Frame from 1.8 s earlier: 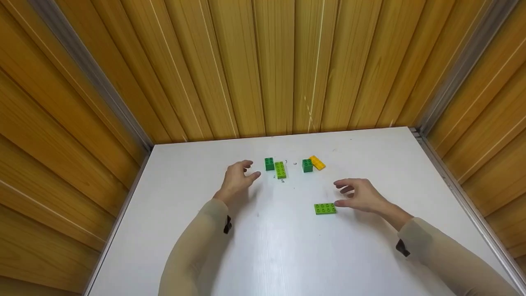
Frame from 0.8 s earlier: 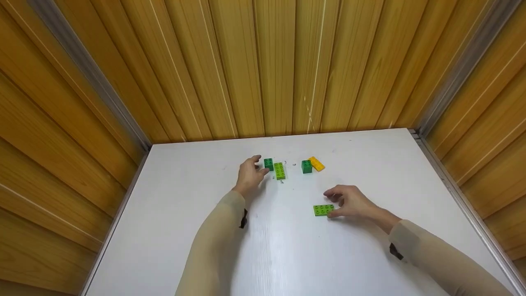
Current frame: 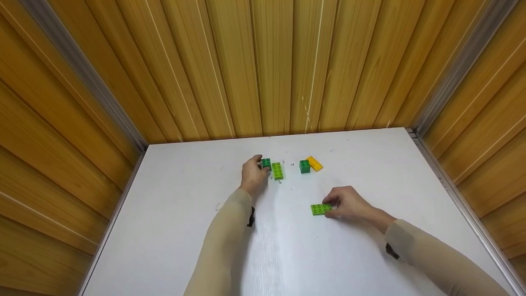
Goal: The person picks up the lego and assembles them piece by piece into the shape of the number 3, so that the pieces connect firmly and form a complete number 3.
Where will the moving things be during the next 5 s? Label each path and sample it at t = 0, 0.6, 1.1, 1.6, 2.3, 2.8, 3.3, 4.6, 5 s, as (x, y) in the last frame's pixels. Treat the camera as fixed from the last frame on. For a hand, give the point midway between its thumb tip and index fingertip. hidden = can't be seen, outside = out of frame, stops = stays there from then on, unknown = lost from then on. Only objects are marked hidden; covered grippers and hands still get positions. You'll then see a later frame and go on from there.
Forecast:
dark green square lego brick: (266, 164) (266, 164) (265, 163) (266, 162) (272, 162) (275, 163) (281, 166) (295, 177) (303, 186)
left hand: (270, 165) (270, 166) (268, 165) (270, 164) (277, 165) (280, 165) (286, 168) (300, 179) (308, 188)

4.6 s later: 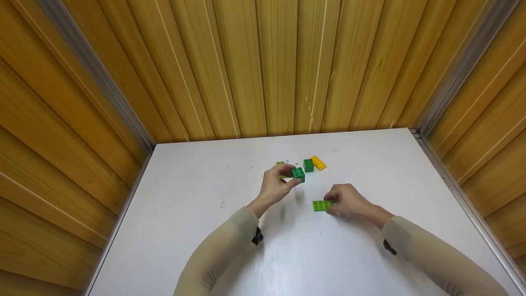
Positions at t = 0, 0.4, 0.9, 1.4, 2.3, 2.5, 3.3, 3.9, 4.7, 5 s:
dark green square lego brick: (298, 174) (306, 183) (313, 186) (318, 189) (327, 195) (328, 196) stops
left hand: (304, 177) (312, 186) (318, 189) (324, 192) (332, 199) (333, 201) (333, 204) (332, 206) (328, 203) (320, 195)

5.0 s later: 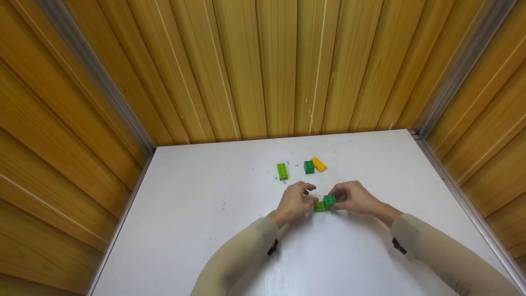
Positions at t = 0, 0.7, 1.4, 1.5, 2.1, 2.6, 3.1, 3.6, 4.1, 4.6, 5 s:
lime green flat lego plate: (282, 172) (282, 172) (282, 170) (282, 170) (281, 170) (281, 171) (278, 171) (282, 170) (286, 173) (291, 176) (298, 181)
left hand: (321, 197) (294, 176) (289, 171) (290, 172) (285, 175) (283, 178) (281, 175) (284, 174) (287, 176) (293, 179) (300, 184)

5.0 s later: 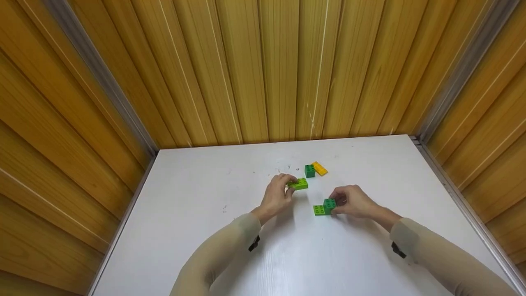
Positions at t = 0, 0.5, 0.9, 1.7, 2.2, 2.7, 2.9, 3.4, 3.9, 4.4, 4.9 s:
lime green flat lego plate: (298, 184) (304, 187) (310, 190) (318, 195) (324, 197) (327, 200) stops
left hand: (301, 188) (306, 191) (313, 195) (321, 200) (325, 202) (329, 205) stops

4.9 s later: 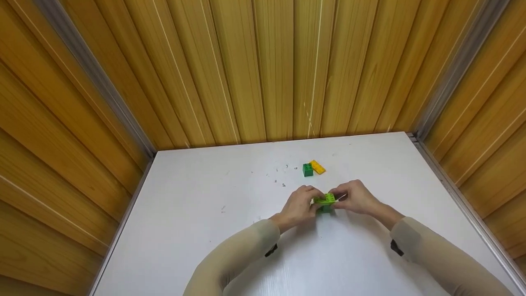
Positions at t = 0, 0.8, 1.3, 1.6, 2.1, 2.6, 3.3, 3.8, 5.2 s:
left hand: (326, 205) (326, 206) (328, 206) (328, 206) (326, 201) (323, 193) (312, 177) (308, 171) (311, 171)

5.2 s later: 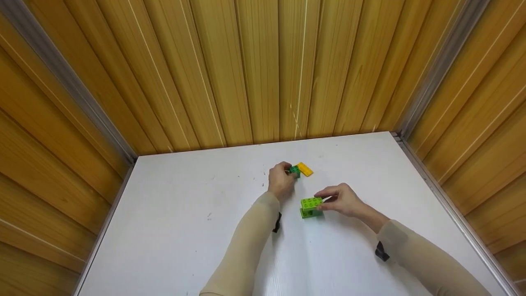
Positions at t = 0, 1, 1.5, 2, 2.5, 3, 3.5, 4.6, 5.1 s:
dark green square lego brick: (295, 171) (300, 178) (302, 180) (304, 183) (312, 189) (316, 192) (319, 195) stops
left hand: (298, 173) (306, 180) (306, 180) (309, 183) (316, 189) (320, 193) (324, 196) stops
right hand: (320, 205) (320, 204) (319, 204) (319, 204) (319, 204) (325, 195) stops

